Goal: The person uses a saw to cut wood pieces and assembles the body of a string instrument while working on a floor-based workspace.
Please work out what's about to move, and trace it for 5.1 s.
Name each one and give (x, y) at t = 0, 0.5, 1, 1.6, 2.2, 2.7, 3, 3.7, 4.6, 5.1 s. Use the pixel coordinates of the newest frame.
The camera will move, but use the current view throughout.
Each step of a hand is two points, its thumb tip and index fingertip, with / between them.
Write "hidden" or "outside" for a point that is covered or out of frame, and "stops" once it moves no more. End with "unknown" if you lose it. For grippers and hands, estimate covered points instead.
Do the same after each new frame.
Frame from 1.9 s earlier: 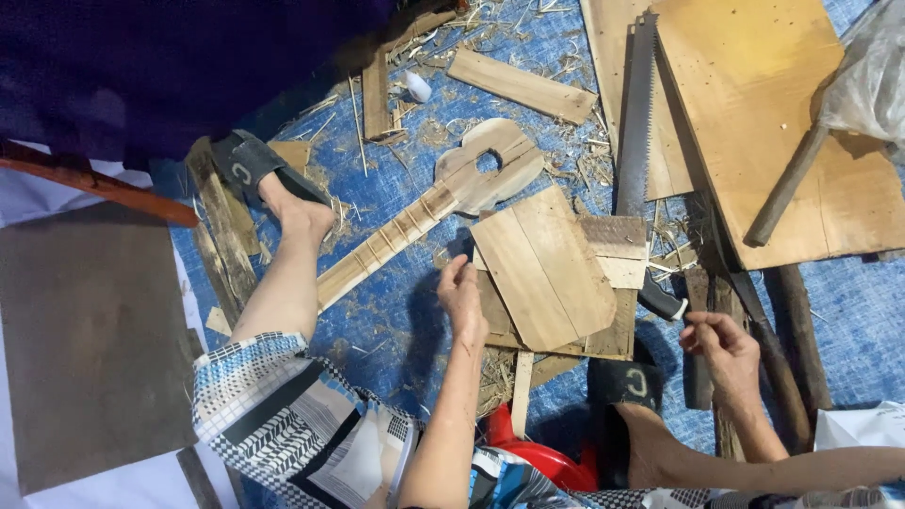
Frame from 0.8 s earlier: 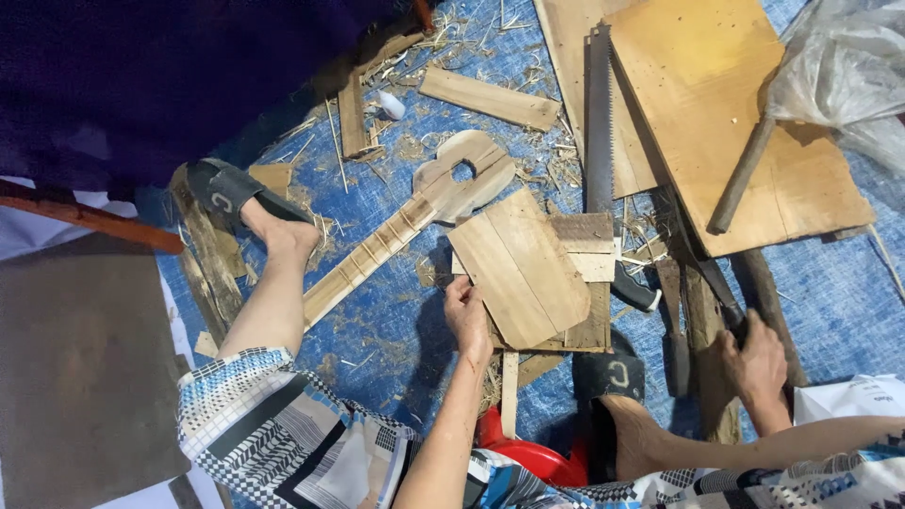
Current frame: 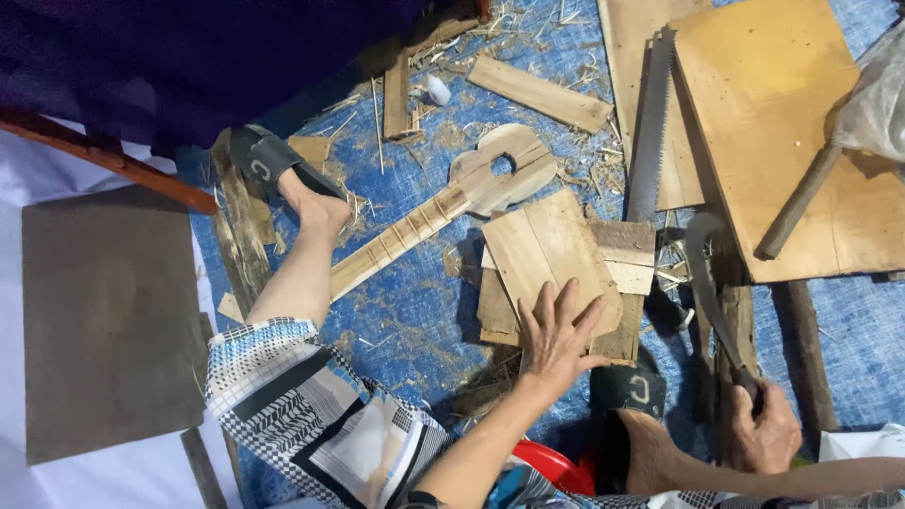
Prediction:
wooden board with rounded corners: (553, 264) (546, 271) (549, 278) (548, 272) (560, 275) (593, 312) (587, 327) (595, 339) (602, 339) (624, 352)
curved billhook knife: (714, 308) (742, 287) (735, 284) (728, 286) (747, 296) (752, 302) (737, 307) (731, 336) (734, 354) (764, 393)
left hand: (607, 365)/(604, 298) (508, 329)/(553, 312) (532, 337)/(534, 342) (561, 363)/(551, 364) (591, 247)/(573, 189) (517, 232)/(523, 222) (482, 261)/(480, 263) (489, 289)/(496, 278) (503, 303)/(510, 287) (540, 322)/(543, 307)
right hand: (741, 392)/(758, 382) (722, 365)/(734, 368) (714, 363)/(724, 379) (715, 362)/(727, 350) (725, 366)/(730, 362) (724, 375)/(734, 369) (715, 383)/(716, 387) (711, 388)/(726, 375) (727, 392)/(752, 378) (822, 278)/(813, 225)

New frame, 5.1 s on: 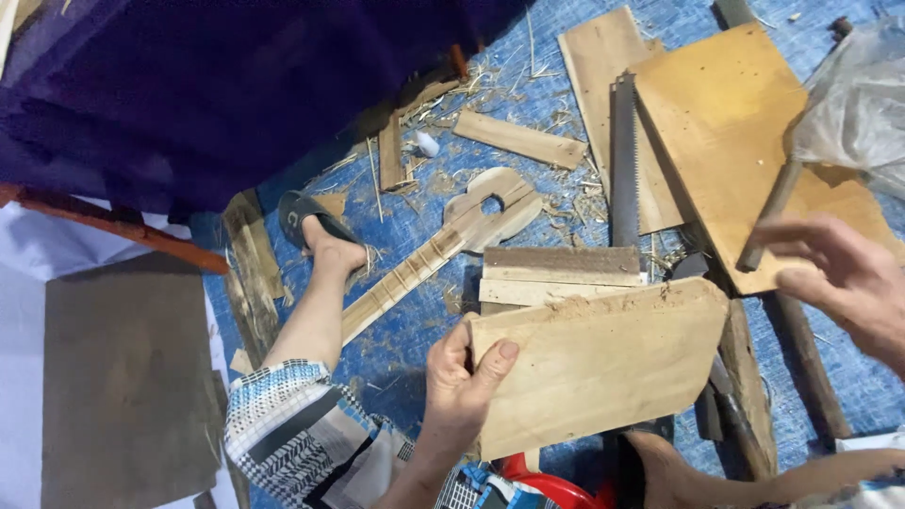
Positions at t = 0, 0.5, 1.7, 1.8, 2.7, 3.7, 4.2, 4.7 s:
wooden board with rounded corners: (597, 368) (608, 379) (594, 341) (592, 339) (579, 323) (515, 338) stops
guitar-shaped wooden top with neck: (441, 246) (441, 246) (441, 246) (441, 246) (452, 255) (508, 322) stops
left hand: (512, 344)/(516, 331) (528, 340)/(530, 330) (512, 306)/(514, 292) (524, 309)/(522, 288) (460, 279)/(437, 243) (485, 343)/(504, 296) (485, 336)/(500, 289) (485, 338)/(497, 293)
right hand: (769, 285)/(756, 238) (634, 289)/(639, 304) (678, 279)/(674, 286) (669, 278)/(665, 282) (644, 298)/(649, 276) (648, 314)/(656, 295) (643, 304)/(656, 290) (644, 307)/(651, 293)

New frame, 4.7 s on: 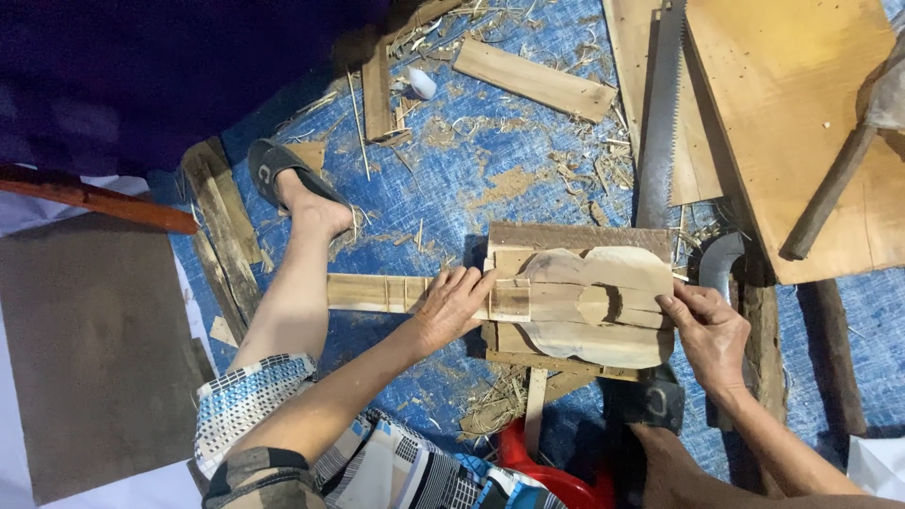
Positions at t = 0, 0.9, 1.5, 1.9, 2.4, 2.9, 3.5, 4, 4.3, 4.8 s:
guitar-shaped wooden top with neck: (503, 300) (502, 286) (499, 289) (503, 285) (508, 279) (504, 283) (486, 285) (508, 278) (507, 280) (498, 285)
left hand: (479, 316)/(495, 269) (478, 305)/(494, 256) (476, 310)/(489, 262) (503, 314)/(492, 246) (506, 316)/(494, 242) (498, 316)/(491, 243) (588, 328)/(593, 263) (592, 336)/(638, 283) (590, 336)/(637, 284) (588, 361)/(607, 281)
right hand: (663, 297)/(672, 280) (657, 278)/(670, 260) (651, 283)/(664, 265) (657, 282)/(664, 263) (654, 281)/(664, 254) (652, 283)/(663, 255) (649, 282)/(659, 255) (673, 301)/(671, 279) (650, 344)/(659, 307) (637, 333)/(656, 285)

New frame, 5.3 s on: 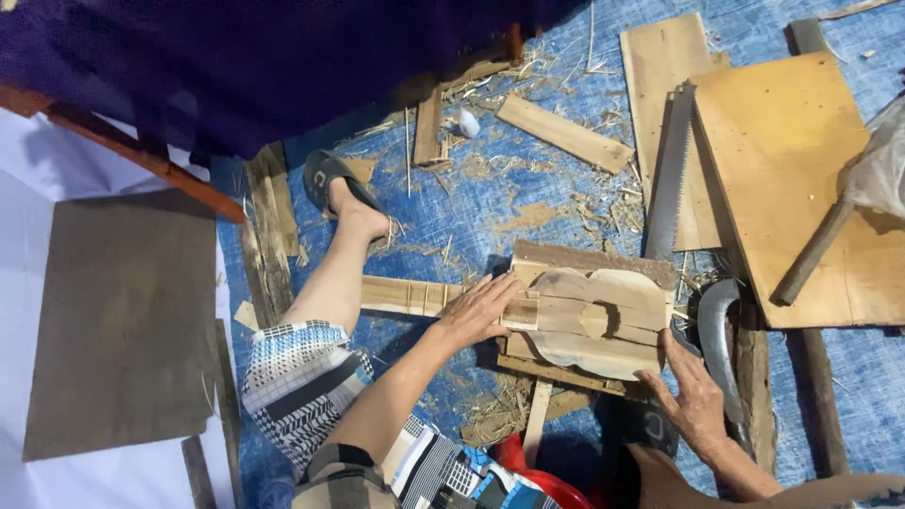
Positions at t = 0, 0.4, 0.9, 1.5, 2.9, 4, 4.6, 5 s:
wooden board with rounded corners: (520, 345) (520, 345) (520, 345) (520, 345) (525, 324) stops
guitar-shaped wooden top with neck: (519, 308) (515, 310) (514, 309) (518, 306) (510, 291) (507, 281) (519, 309) (516, 294)
low wooden plank stool: (590, 260) (590, 260) (590, 260) (590, 260) (568, 228) stops
left hand: (504, 334)/(522, 283) (502, 335)/(519, 283) (502, 335)/(518, 285) (498, 332)/(520, 282) (518, 287)/(502, 276) (131, 431)/(127, 412) (447, 330)/(450, 323) (455, 308)/(456, 308)
right hand: (643, 377)/(665, 333) (641, 377)/(660, 335) (631, 381)/(656, 333) (630, 376)/(658, 331) (634, 292)/(644, 281) (645, 276)/(651, 263) (661, 304)/(670, 289) (663, 296)/(672, 280)

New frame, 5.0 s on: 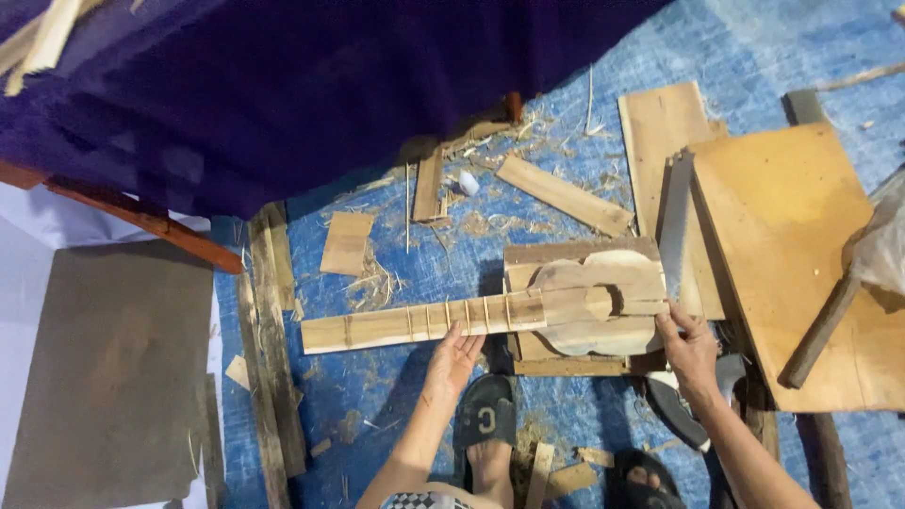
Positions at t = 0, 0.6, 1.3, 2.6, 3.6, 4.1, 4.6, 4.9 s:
left hand: (459, 325)/(460, 324) (456, 320)/(458, 320) (486, 317)/(487, 316) (486, 316)/(489, 317) (458, 317)/(464, 317) (459, 318)/(465, 320) (476, 315)/(475, 315) (487, 321)/(487, 320)
right hand: (662, 315)/(670, 300) (657, 309)/(666, 293) (653, 308)/(659, 286) (641, 341)/(664, 284) (637, 341)/(658, 286) (654, 296)/(652, 273) (648, 298)/(649, 277) (648, 294)/(646, 283)

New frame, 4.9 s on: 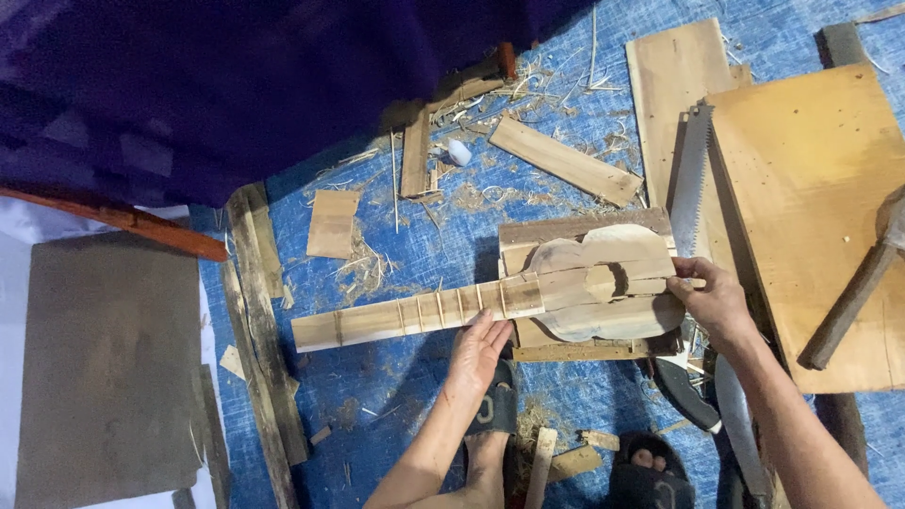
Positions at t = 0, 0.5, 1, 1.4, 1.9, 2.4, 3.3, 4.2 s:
wooden board with rounded corners: (533, 334) (532, 332) (507, 346) (483, 361) (475, 364) (494, 371) (556, 364) (554, 370)
guitar-shaped wooden top with neck: (516, 297) (515, 294) (493, 303) (475, 312) (466, 312) (468, 312) (478, 319) (480, 313)
left hand: (491, 313)/(491, 310) (500, 303)/(497, 303) (478, 310)/(480, 310) (462, 313)/(476, 293) (452, 308)/(456, 272) (453, 305)/(469, 304) (470, 309)/(465, 315) (469, 304)/(466, 310)
right hand: (670, 280)/(668, 267) (670, 283)/(670, 268) (661, 322)/(664, 285) (644, 351)/(637, 311) (639, 355)/(633, 306) (642, 338)/(633, 305) (646, 325)/(625, 318) (650, 329)/(632, 309)

